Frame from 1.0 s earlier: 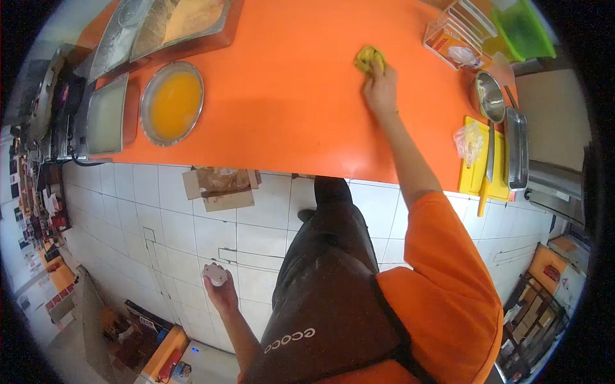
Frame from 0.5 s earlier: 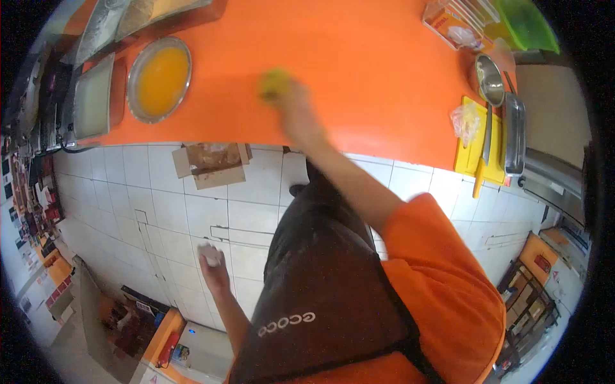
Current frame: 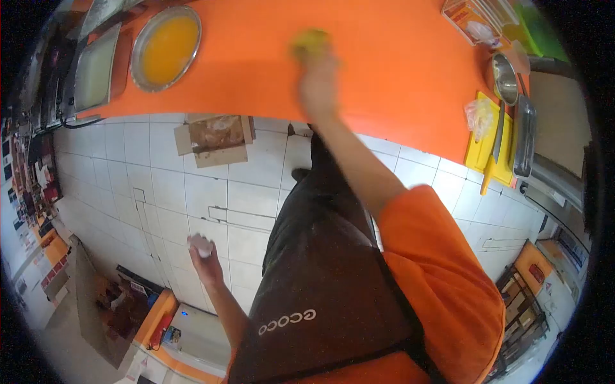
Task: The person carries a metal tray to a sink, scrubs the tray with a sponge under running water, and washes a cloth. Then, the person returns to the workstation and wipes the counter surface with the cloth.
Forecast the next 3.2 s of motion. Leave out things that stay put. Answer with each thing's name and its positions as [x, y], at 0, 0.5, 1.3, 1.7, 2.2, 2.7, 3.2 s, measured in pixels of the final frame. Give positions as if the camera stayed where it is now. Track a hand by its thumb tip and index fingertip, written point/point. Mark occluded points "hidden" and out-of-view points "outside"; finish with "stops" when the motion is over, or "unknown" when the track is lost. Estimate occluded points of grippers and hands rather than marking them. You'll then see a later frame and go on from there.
yellow cloth: [310, 44] [445, 104] [423, 39] [237, 28] [127, 104] [132, 66] [152, 104]
small white digital timer: [201, 246] [210, 257] [275, 111] [312, 72] stops
left hand: [190, 248]/[189, 235] [202, 256]/[200, 249] [287, 116]/[272, 92] [290, 107]/[277, 86] [189, 238]/[183, 235] [162, 238]/[158, 234] [162, 222]/[157, 216]
right hand: [309, 69]/[314, 49] [434, 116]/[443, 96] [418, 52]/[421, 37] [263, 34]/[239, 28] [135, 116]/[126, 106] [135, 81]/[135, 65] [156, 108]/[153, 97]

